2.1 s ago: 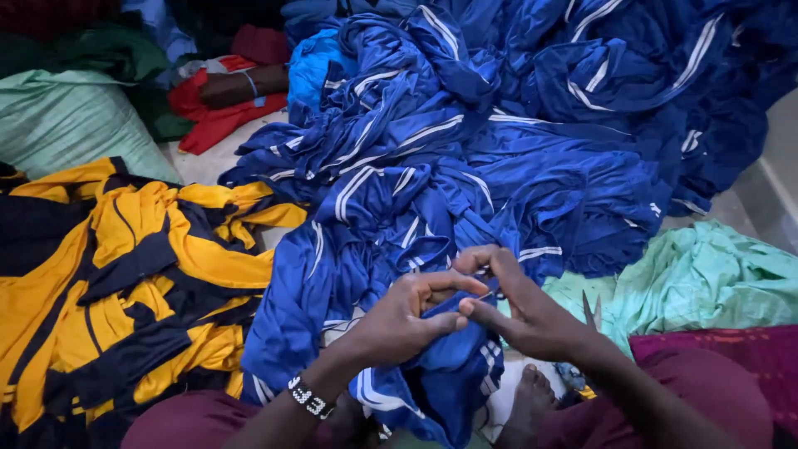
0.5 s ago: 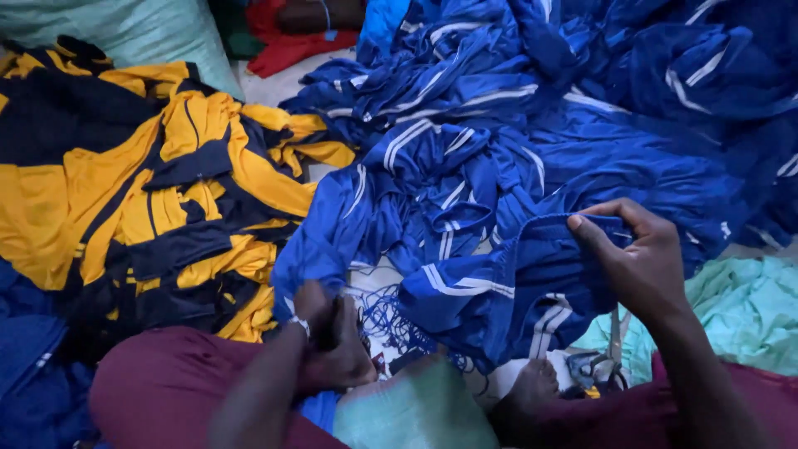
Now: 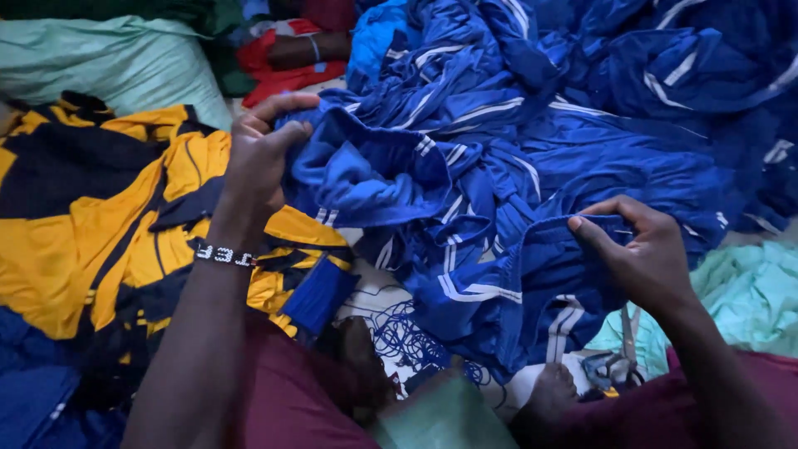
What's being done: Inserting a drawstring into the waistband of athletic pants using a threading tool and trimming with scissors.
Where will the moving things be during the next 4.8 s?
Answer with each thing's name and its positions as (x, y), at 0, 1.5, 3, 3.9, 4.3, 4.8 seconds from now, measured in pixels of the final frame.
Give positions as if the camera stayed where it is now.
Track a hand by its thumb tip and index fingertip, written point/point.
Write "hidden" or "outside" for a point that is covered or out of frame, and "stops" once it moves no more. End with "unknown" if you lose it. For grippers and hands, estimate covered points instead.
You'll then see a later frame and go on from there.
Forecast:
blue track pants with white stripes: (530, 293) (458, 245) (489, 279) (493, 284) (490, 298) (502, 293)
blue track pants with white stripes: (362, 168) hidden (319, 182) stops
left hand: (309, 130)/(314, 99) (316, 156)/(326, 143) (488, 237)/(496, 227) (442, 235)/(477, 222) (489, 247)/(495, 247) (505, 243)/(491, 266)
right hand: (575, 228)/(582, 221) (540, 209)/(536, 209) (556, 205)/(555, 218) (523, 230)/(529, 225) (520, 226)/(524, 233) (605, 193)/(519, 233)

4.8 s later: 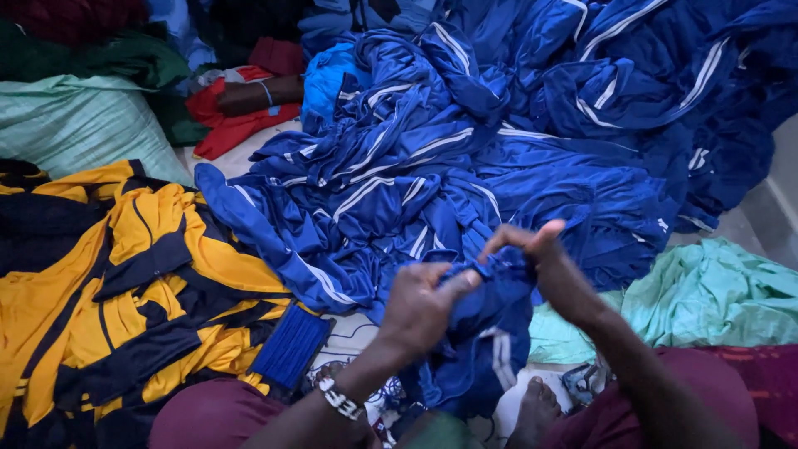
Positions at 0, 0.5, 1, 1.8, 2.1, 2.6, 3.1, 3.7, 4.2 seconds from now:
blue track pants with white stripes: (480, 331) (462, 338) (452, 326) (443, 306) (442, 305) (458, 326) (458, 333) (462, 349) (463, 315)
left hand: (476, 282)/(466, 306) (461, 279)/(468, 277) (431, 268)/(433, 262) (381, 247)/(383, 242) (382, 249)/(384, 245) (436, 282)/(436, 273) (445, 289)/(447, 272) (453, 293)/(453, 284) (415, 288)/(443, 270)
right hand: (557, 225)/(486, 267) (472, 288)/(479, 285) (487, 259)/(463, 244) (580, 210)/(504, 251) (579, 211)/(511, 245) (480, 266)/(483, 278) (471, 274)/(469, 262) (445, 287)/(448, 250) (488, 251)/(488, 252)

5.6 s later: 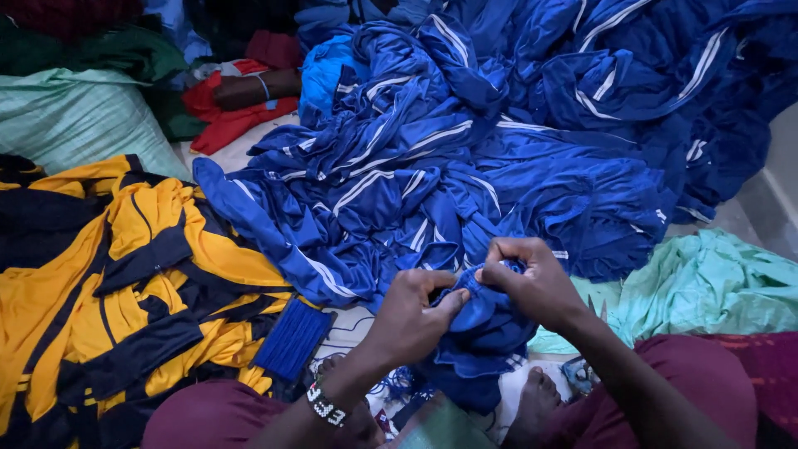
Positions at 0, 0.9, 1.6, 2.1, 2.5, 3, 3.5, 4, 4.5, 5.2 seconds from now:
blue track pants with white stripes: (480, 334) (475, 342) (464, 296) (473, 320) (471, 335) (435, 270) (475, 323) (461, 346) (469, 312) (473, 325)
left hand: (463, 296)/(463, 303) (479, 291)/(467, 304) (436, 247)/(431, 280) (451, 290)/(459, 285) (435, 296)/(444, 265) (311, 254)/(348, 226) (453, 287)/(461, 283) (452, 298)/(458, 295) (425, 289)/(447, 261) (427, 304)/(460, 263)
right hand: (483, 271)/(495, 285) (502, 245)/(464, 284) (509, 245)/(510, 242) (483, 266)/(491, 275) (471, 288)/(472, 269) (594, 209)/(608, 217) (513, 246)/(519, 251) (464, 284)/(448, 272) (487, 256)/(495, 248) (516, 246)/(520, 245)

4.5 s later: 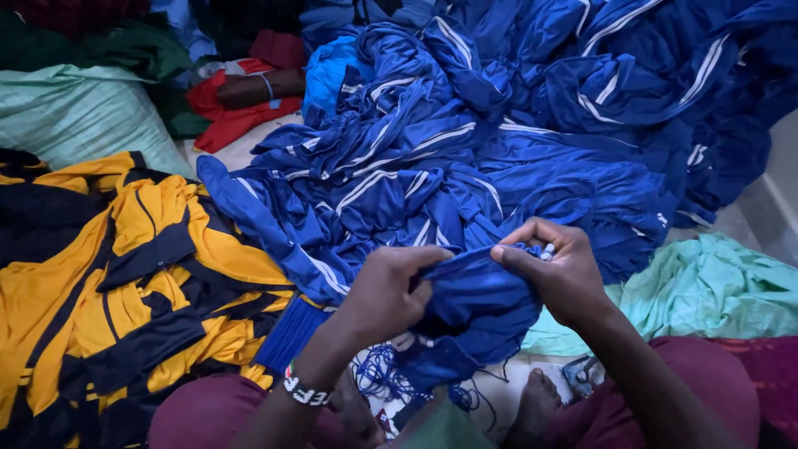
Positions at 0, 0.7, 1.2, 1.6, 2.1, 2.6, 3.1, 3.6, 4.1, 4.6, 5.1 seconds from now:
blue track pants with white stripes: (471, 312) (475, 324) (476, 338) (471, 347) (475, 290) (469, 312) (469, 323) (465, 325) (462, 332) (469, 332) (478, 330)
left hand: (428, 289)/(451, 261) (430, 303)/(463, 262) (470, 299)/(471, 304) (482, 291)/(461, 295) (445, 233)/(420, 282) (442, 282)/(448, 277) (445, 289)/(448, 281) (452, 291)/(452, 283) (456, 291)/(454, 279) (455, 293)/(444, 273) (433, 314)/(460, 269)
right hand: (490, 256)/(498, 248) (519, 247)/(523, 246) (486, 264)/(490, 265) (493, 259)/(467, 280) (593, 195)/(594, 232) (505, 257)/(515, 260) (495, 272)/(496, 262) (476, 281)/(478, 270) (481, 276)/(482, 272) (463, 292)/(461, 274) (479, 283)/(479, 271)

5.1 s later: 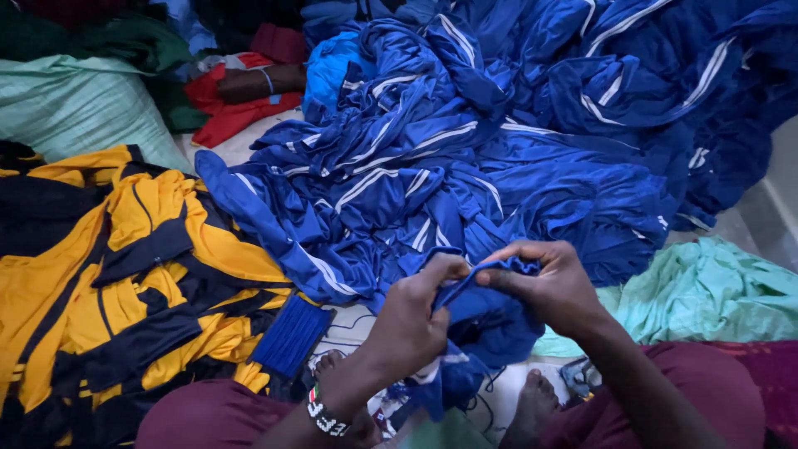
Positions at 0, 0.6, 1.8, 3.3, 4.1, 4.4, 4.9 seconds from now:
blue track pants with white stripes: (480, 331) (465, 340) (474, 344) (470, 343) (472, 310) (472, 353) (474, 319)
left hand: (436, 314)/(464, 269) (461, 303)/(467, 307) (474, 299)/(470, 327) (463, 286)/(466, 277) (393, 278)/(423, 265) (461, 292)/(468, 287) (407, 291)/(436, 273)
right hand: (481, 284)/(481, 271) (478, 272)/(479, 265) (508, 267)/(467, 285) (473, 286)/(476, 281) (517, 246)/(520, 245) (460, 279)/(460, 271) (498, 257)/(504, 257)

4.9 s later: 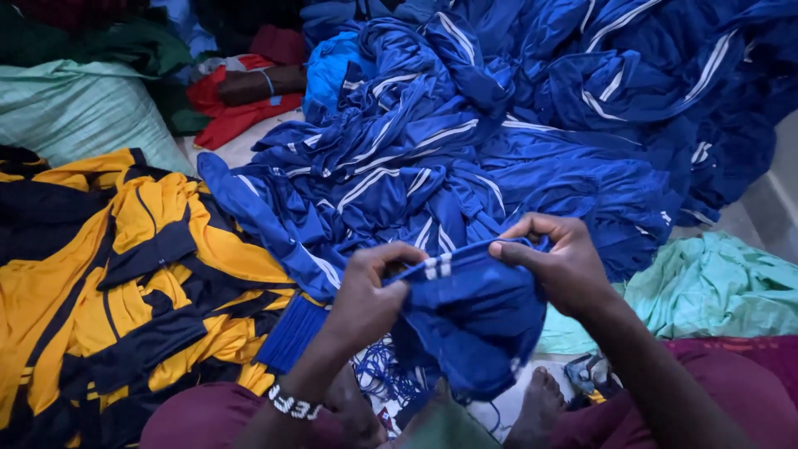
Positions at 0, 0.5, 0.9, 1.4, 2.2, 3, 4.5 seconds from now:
blue track pants with white stripes: (471, 314) (477, 359) (472, 324) (448, 291) (463, 335) (466, 334) (459, 351)
left hand: (404, 287)/(433, 269) (457, 299)/(462, 292) (459, 271)/(435, 316) (408, 246)/(400, 248) (431, 269)/(434, 263) (457, 280)/(463, 271) (457, 292)/(457, 290)
right hand: (495, 252)/(501, 251) (451, 269)/(471, 288) (500, 254)/(507, 277) (524, 279)/(520, 277) (453, 257)/(449, 241) (475, 249)/(481, 250) (461, 270)/(468, 264)

